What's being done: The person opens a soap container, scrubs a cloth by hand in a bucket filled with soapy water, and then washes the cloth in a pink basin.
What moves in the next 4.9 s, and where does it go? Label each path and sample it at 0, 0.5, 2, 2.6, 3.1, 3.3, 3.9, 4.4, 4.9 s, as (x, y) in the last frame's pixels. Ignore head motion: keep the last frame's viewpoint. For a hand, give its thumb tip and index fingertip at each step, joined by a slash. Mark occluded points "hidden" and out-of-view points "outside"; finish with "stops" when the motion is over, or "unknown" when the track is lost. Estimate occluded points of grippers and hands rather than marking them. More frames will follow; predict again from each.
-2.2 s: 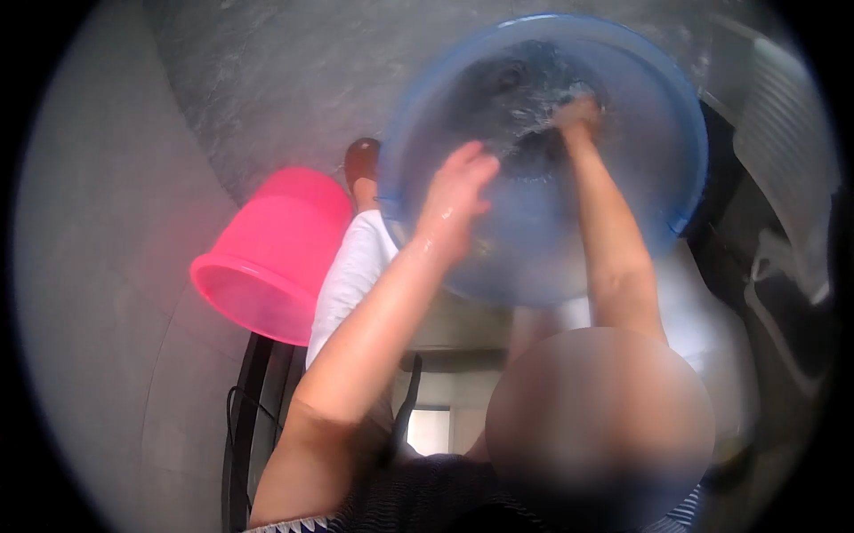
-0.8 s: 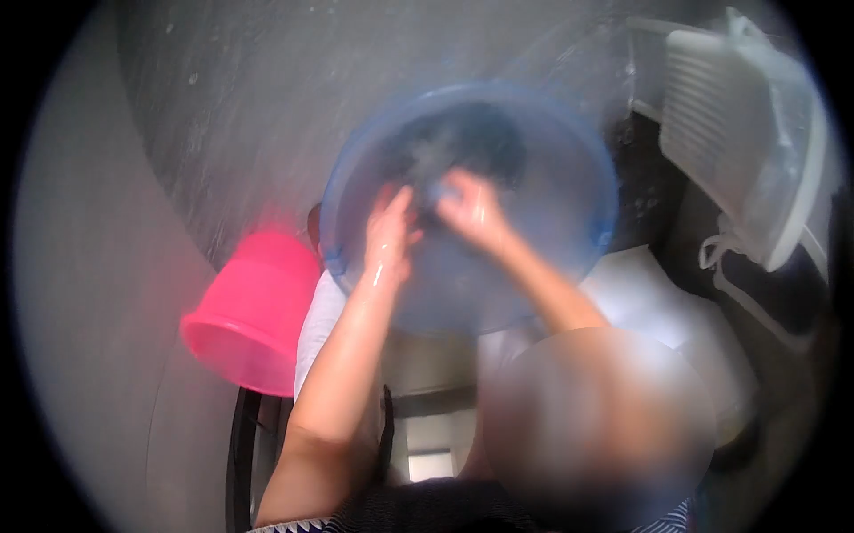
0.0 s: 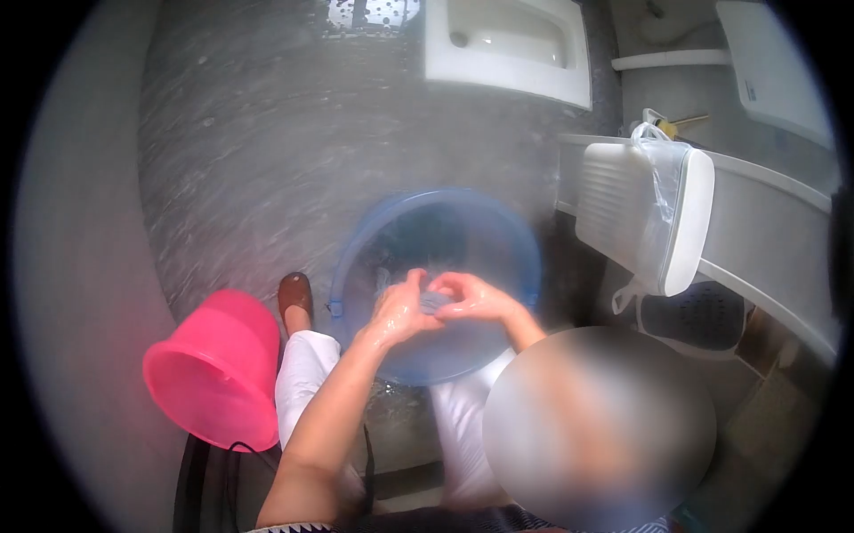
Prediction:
light blue cloth: (427, 298) (421, 277) hidden hidden hidden hidden (410, 273) (405, 273) (396, 280)
left hand: (440, 323)/(423, 276) (400, 291)/(403, 268) (402, 272)/(385, 267) (412, 286)/(406, 272) (419, 314)/(405, 284) (404, 282)/(396, 276) (393, 271)/(391, 266) (383, 273)/(380, 273) (384, 276)/(374, 273)
right hand: (441, 315)/(433, 301) (446, 293)/(443, 280) (432, 255)/(424, 244) (437, 282)/(438, 259) (416, 259)/(424, 248) (429, 244)/(429, 235) (425, 241)/(428, 234) (413, 277)/(407, 262) (412, 246)/(416, 239)

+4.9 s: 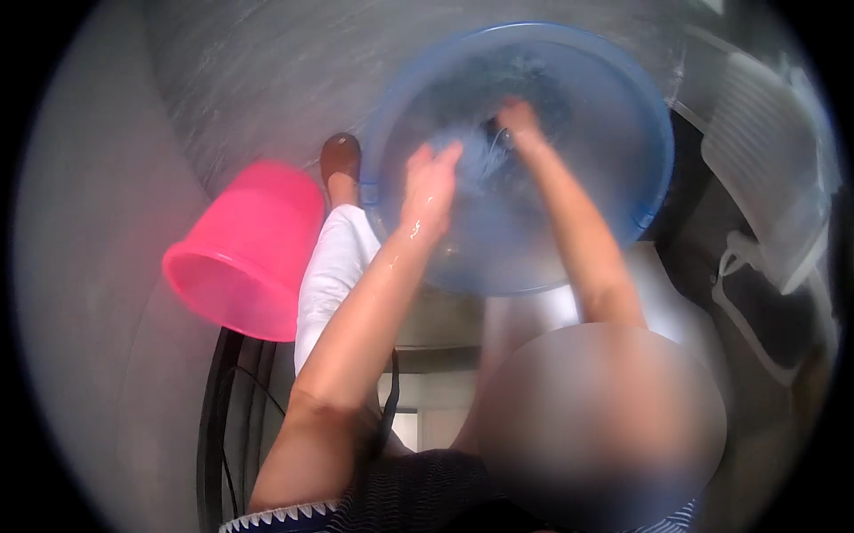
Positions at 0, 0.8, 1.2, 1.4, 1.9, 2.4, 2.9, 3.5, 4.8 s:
light blue cloth: (470, 153) (456, 190) (500, 174) (504, 181) (504, 425) outside (634, 390) hidden (241, 379)
left hand: (453, 148)/(440, 142) (444, 162)/(463, 165) (467, 159)/(451, 146) (467, 170)/(471, 170) (500, 315)/(543, 282) unknown
right hand: (497, 111)/(502, 103) (467, 203)/(465, 176) (526, 155)/(523, 135) (522, 212)/(507, 188) (579, 513)/(559, 516) unknown

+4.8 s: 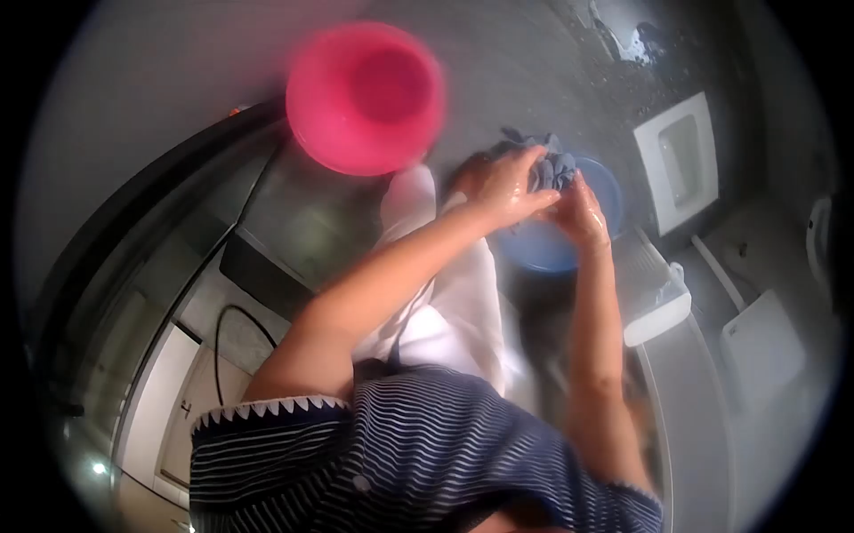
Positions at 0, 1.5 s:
light blue cloth: (544, 163) (366, 100)
left hand: (556, 201)/(540, 150) (360, 88)/(366, 89)
right hand: (574, 171)/(552, 166) (373, 101)/(383, 98)

